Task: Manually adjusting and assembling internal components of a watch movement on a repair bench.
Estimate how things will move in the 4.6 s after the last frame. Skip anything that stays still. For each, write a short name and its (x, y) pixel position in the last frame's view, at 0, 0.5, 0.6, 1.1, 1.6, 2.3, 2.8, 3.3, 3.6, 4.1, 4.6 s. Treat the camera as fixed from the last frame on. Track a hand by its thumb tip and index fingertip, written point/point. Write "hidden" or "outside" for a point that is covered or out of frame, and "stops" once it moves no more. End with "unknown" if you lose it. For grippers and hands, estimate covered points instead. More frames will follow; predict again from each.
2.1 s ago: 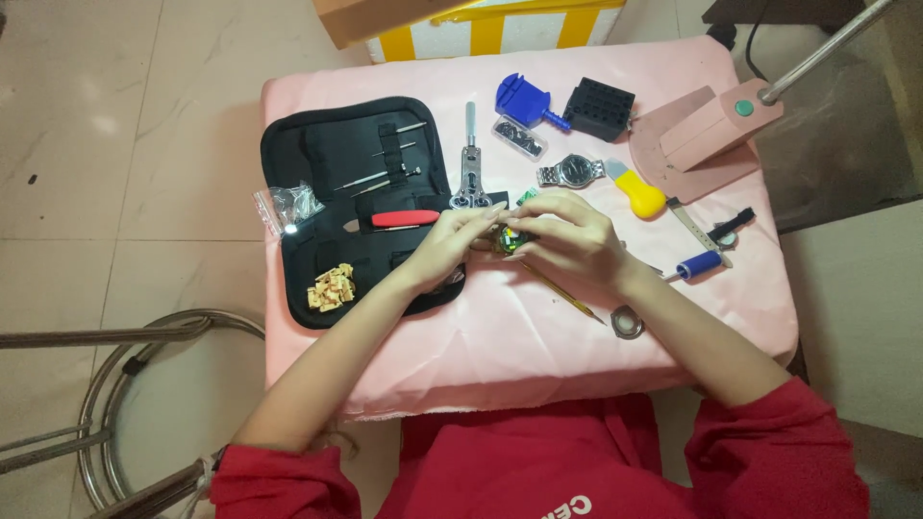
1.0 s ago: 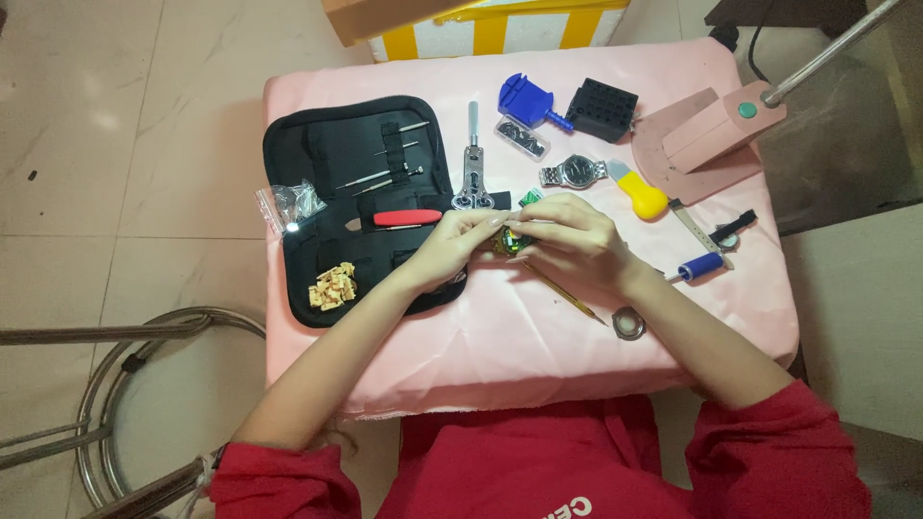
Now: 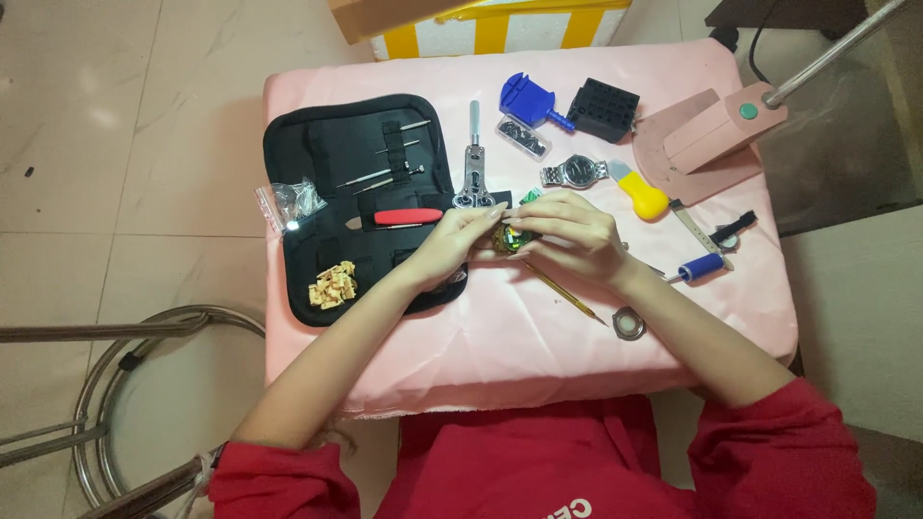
left hand: (504, 208)/(525, 211) (503, 212)/(523, 212) (506, 213)/(524, 211) (507, 213)/(525, 209) (505, 213)/(524, 210) (504, 214)/(523, 214) (509, 234)/(522, 220) (498, 239)/(524, 215) (497, 233)/(522, 208) (498, 233)/(520, 209) (491, 238)/(515, 216)

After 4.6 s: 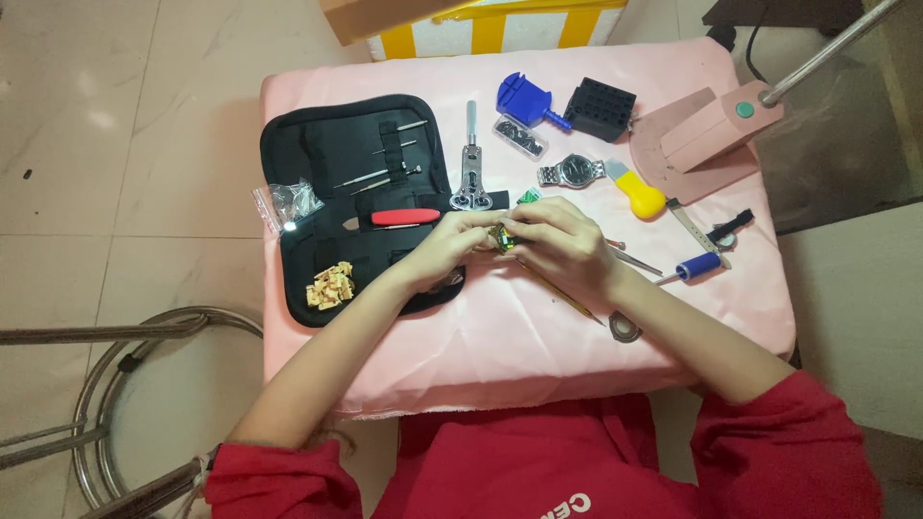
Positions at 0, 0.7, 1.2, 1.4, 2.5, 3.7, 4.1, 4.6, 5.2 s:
left hand: (488, 238)/(512, 216) (517, 248)/(524, 222) (518, 248)/(526, 222) (518, 241)/(527, 217) (485, 240)/(514, 202) (488, 235)/(516, 200) (490, 237)/(518, 199) stops

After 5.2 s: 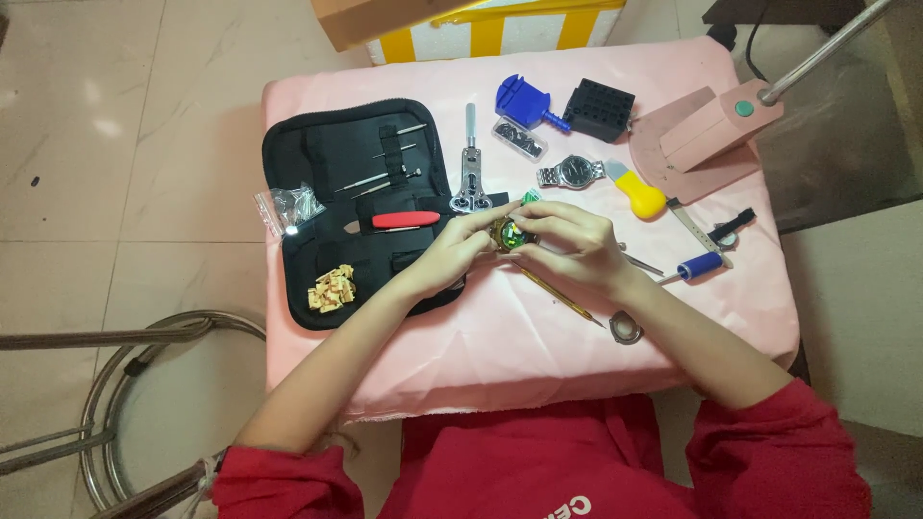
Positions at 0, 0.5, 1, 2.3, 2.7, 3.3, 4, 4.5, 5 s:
left hand: (493, 243)/(523, 200) (495, 246)/(524, 202) (494, 242)/(522, 201) (492, 243)/(518, 202) (492, 238)/(515, 198) (494, 243)/(520, 202) (489, 238)/(512, 206) (503, 243)/(524, 205) (520, 244)/(523, 216)

